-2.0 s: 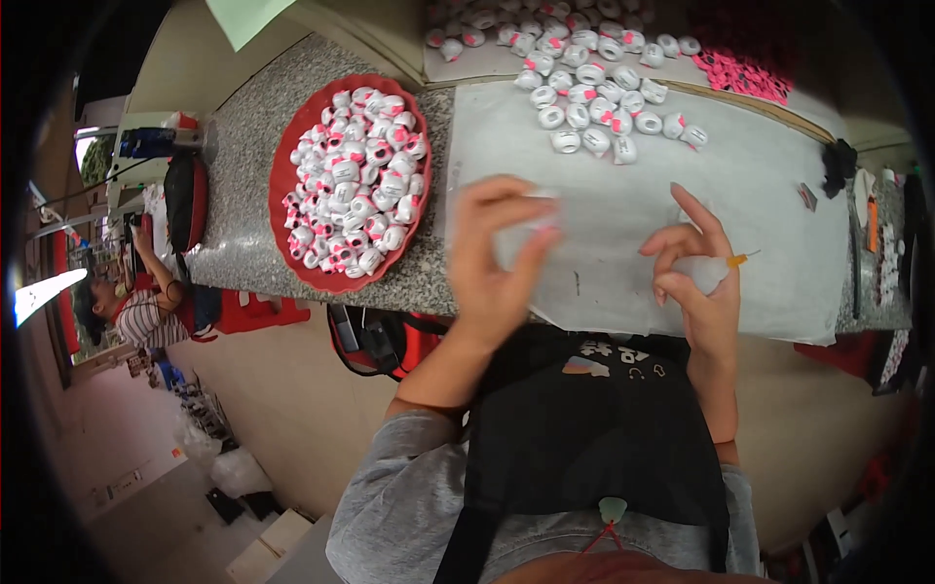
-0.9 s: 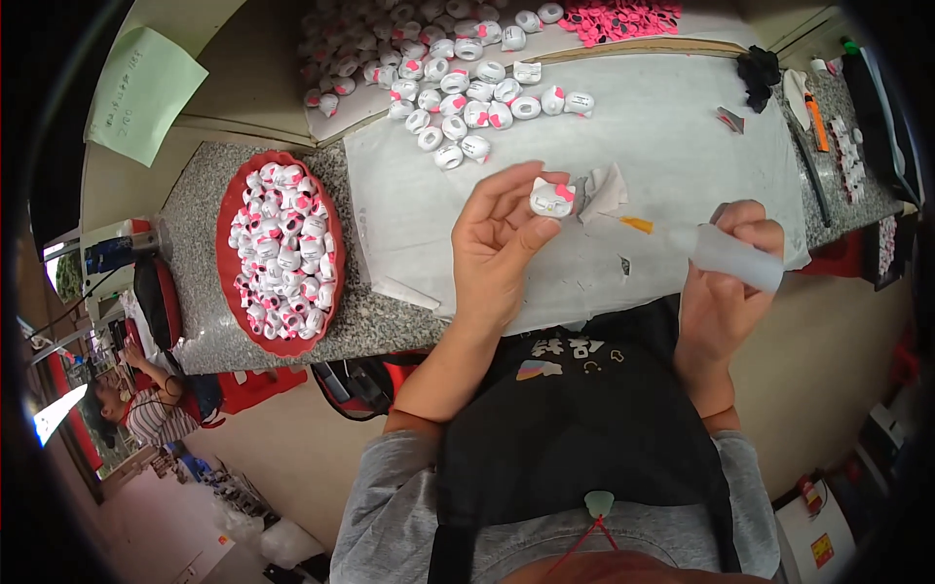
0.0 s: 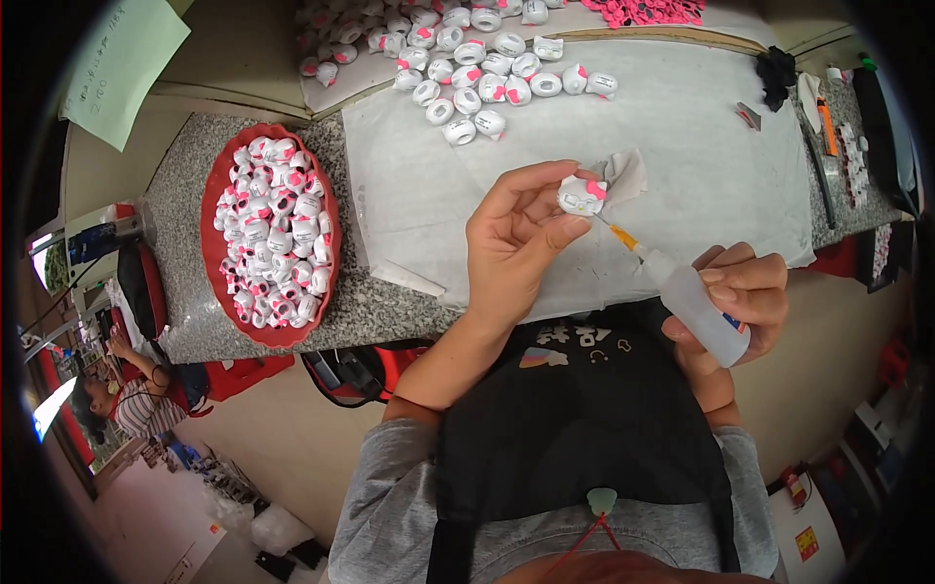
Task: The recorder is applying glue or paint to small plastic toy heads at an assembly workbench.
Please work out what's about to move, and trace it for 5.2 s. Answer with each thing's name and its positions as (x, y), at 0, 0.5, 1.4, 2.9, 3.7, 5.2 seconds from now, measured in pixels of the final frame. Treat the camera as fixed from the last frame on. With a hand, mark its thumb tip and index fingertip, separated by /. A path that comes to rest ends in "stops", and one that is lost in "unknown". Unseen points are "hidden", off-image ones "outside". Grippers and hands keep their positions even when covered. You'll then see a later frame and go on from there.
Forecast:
glue bottle with orange nozzle: (695, 304) (695, 303) (691, 302) (690, 48) (702, 219) (675, 234)
white toy head with pink bow: (581, 194) (587, 199) (587, 204) (555, 188) (585, 205) (621, 234)
small pink and black plastic insert: hidden hidden hidden (626, 41) (634, 216) (612, 248)
left hand: (584, 224)/(565, 164) (588, 228)/(571, 169) (595, 232)/(584, 180) (569, 216)/(549, 160) (588, 232)/(571, 179) (602, 250)/(608, 217)
right hand: (646, 328)/(713, 297) (642, 326)/(713, 294) (637, 322)/(706, 290) (643, 60)/(647, 48) (647, 218)/(655, 211) (619, 259)/(621, 212)

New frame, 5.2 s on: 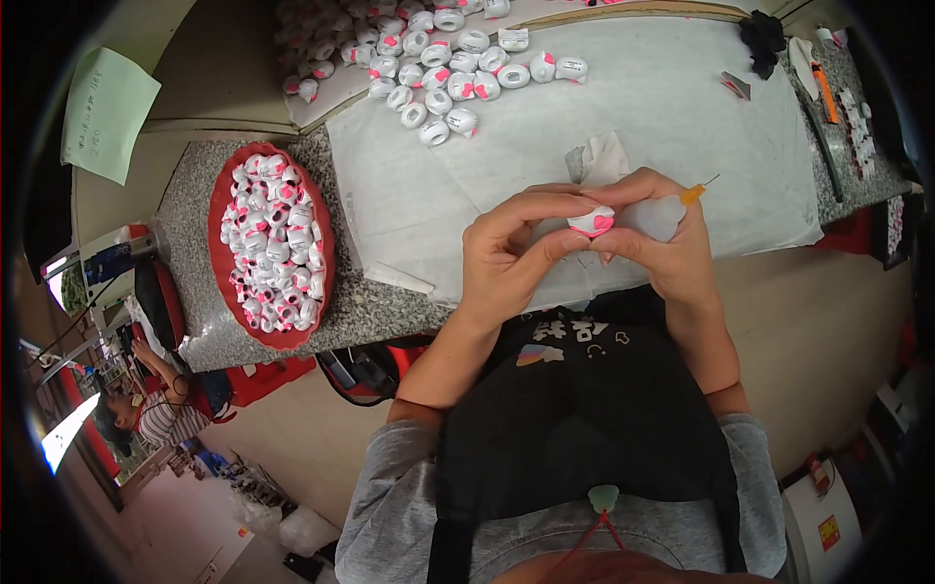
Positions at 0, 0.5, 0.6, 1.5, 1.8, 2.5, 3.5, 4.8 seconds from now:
glue bottle with orange nozzle: (656, 216) (662, 224) (662, 225) (666, 223) (645, 183) (680, 176) (636, 227) (701, 217)
white toy head with pink bow: (592, 220) (595, 223) (595, 220) (594, 216) (512, 176) (530, 196) (553, 215) hidden
small pink and black plastic insert: (589, 235) (591, 239) (591, 235) (602, 233) (526, 184) (543, 208) (554, 228) hidden
crumpled white tissue: (603, 158) (603, 158) (603, 158) (603, 158) (601, 177) (644, 164) (614, 161) (614, 161)
left hand: (578, 238)/(581, 203) (582, 242)/(589, 207) (581, 240)/(588, 202) (582, 240)/(584, 196) (508, 193)/(497, 159) (531, 217)/(520, 178) (554, 246)/(546, 208) (560, 73)/(579, 61)
right hand: (597, 246)/(596, 197) (603, 244)/(596, 198) (603, 240)/(594, 195) (610, 237)/(599, 192) (639, 180)/(628, 156) (618, 185)/(630, 162) (569, 236)/(560, 188) (698, 233)/(701, 177)

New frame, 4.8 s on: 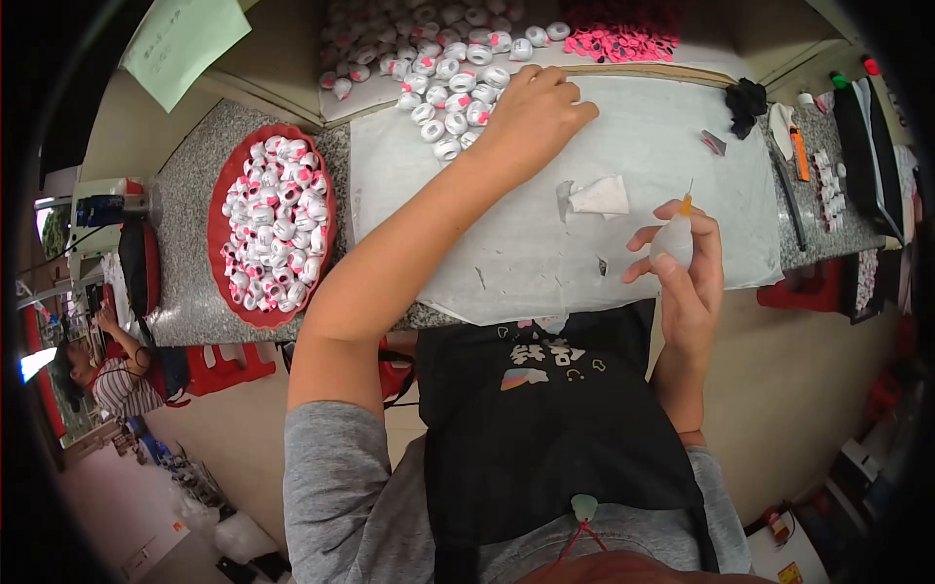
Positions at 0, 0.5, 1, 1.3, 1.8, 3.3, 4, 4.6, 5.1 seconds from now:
glue bottle with orange nozzle: (672, 244) (702, 234) (681, 261) (646, 286) (638, 291) (643, 272) (596, 64) (662, 205) (629, 217)
white toy head with pink bow: hidden (553, 192) (537, 201) (546, 208) (546, 210) (546, 210) (518, 195) (537, 200) (559, 216)
small pink and black plastic insert: hidden hidden hidden hidden hidden hidden hidden (592, 203) (559, 226)
left hand: (570, 116)/(587, 108) (534, 183)/(547, 164) (544, 226)/(536, 182) (547, 231)/(535, 179) (549, 234)/(539, 180) (553, 234)/(539, 186) (529, 218)/(505, 177) (542, 222)/(525, 176) (554, 235)/(549, 199)
right hand: (668, 256)/(674, 211) (696, 255)/(707, 213) (672, 282)/(708, 244) (604, 320)/(674, 274) (608, 322)/(665, 284) (622, 283)/(673, 257) (590, 69)/(590, 53) (609, 205)/(618, 200) (583, 228)/(591, 223)

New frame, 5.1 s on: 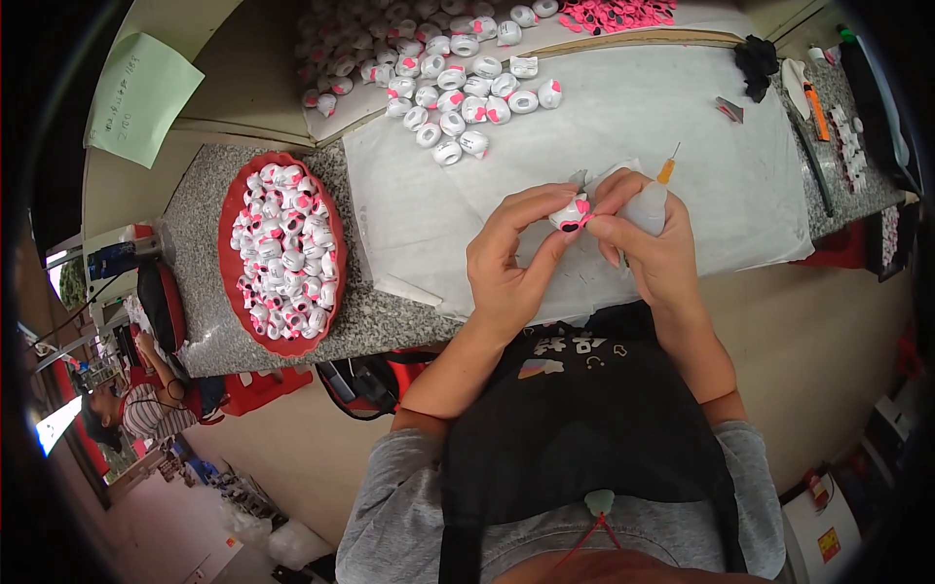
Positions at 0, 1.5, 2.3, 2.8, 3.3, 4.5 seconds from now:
glue bottle with orange nozzle: (646, 209) (639, 228) (652, 248) (651, 206) (692, 227) (657, 298)
white toy head with pink bow: (570, 215) (581, 233) (597, 253) hidden hidden hidden
white toy head with pink bow: (551, 93) (551, 93) (551, 93) (551, 93) (554, 115) (550, 206)
left hand: (568, 235)/(557, 198) (565, 247)/(568, 216) (587, 275)/(587, 240) (360, 195)/(324, 165) (550, 135)/(562, 103) (559, 234)/(540, 177)
right hand: (597, 226)/(606, 219) (586, 259)/(587, 220) (602, 266)/(605, 233) (610, 227)/(612, 146) (689, 248)/(687, 206) (612, 317)/(675, 287)

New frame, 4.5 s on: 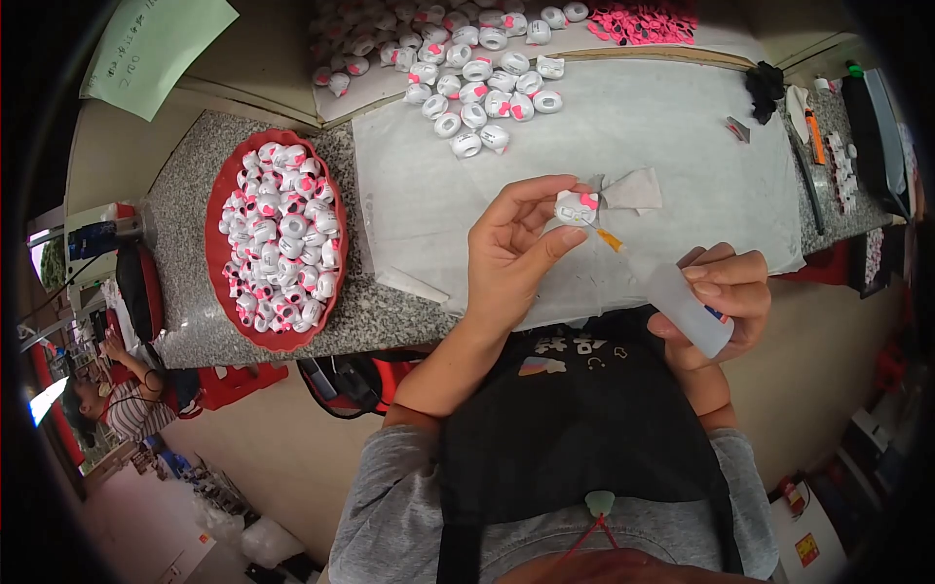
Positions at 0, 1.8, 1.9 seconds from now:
glue bottle with orange nozzle: (681, 302) (703, 287) (709, 280)
right hand: (636, 320)/(699, 292) (652, 309)/(716, 276) (658, 302)/(722, 269)

